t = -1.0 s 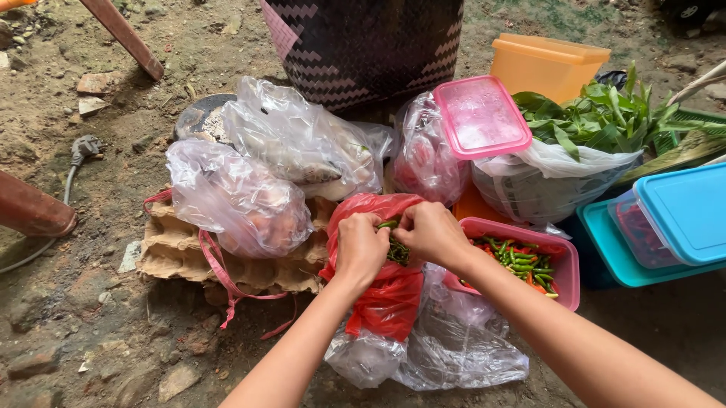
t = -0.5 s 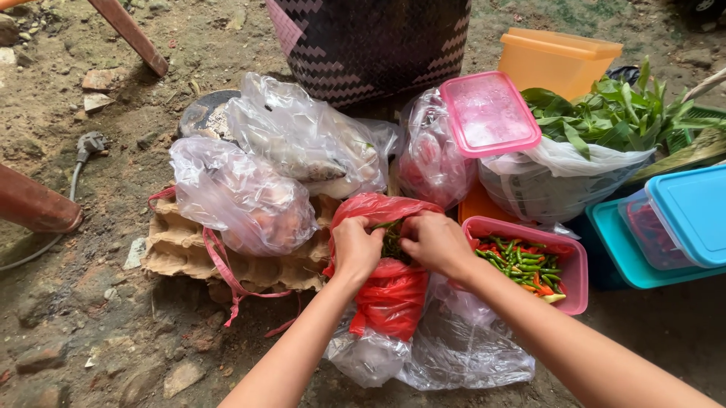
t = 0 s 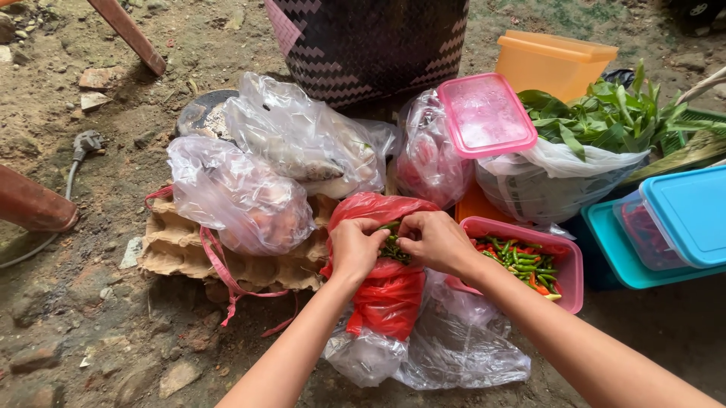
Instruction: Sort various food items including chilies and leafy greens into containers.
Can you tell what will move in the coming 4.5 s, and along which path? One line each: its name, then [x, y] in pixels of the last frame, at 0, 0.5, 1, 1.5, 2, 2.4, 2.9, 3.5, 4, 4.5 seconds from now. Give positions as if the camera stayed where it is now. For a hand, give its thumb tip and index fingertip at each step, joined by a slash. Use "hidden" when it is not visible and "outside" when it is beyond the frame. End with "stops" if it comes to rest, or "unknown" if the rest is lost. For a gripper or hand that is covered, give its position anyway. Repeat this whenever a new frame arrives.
small green chili: hidden hidden [425, 214] [442, 218] [402, 227] [401, 221] hidden hidden hidden hidden
left hand: [386, 230]/[381, 225] [391, 227]/[395, 229] [394, 222]/[393, 223] [451, 241]/[453, 236] [397, 229]/[402, 232] [395, 227]/[393, 227] [461, 244]/[463, 237] [368, 259]/[371, 230] [386, 231]/[381, 226] [377, 225]/[373, 227]
right hand: [401, 241]/[406, 236] [399, 241]/[399, 239] [438, 216]/[438, 212] [454, 219]/[455, 222] [408, 230]/[413, 240] [409, 227]/[415, 224] [443, 200]/[447, 198] [402, 236]/[398, 234] [402, 231]/[404, 223] [403, 226]/[408, 225]

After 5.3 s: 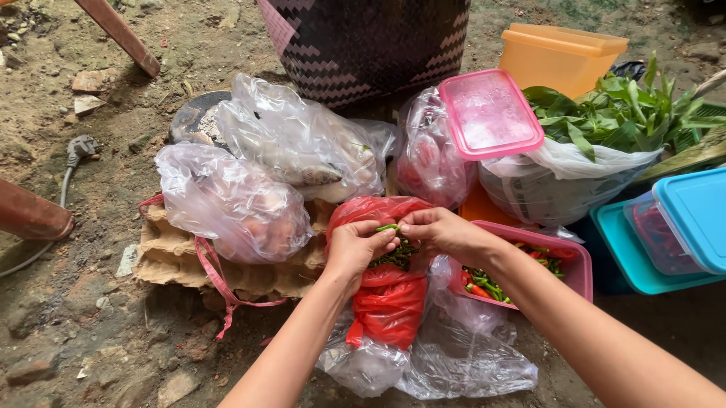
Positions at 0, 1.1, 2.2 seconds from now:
left hand: [391, 231]/[393, 226] [386, 249]/[388, 250] [390, 237]/[391, 235]
right hand: [402, 228]/[401, 236] [426, 225]/[427, 223] [403, 227]/[409, 237]

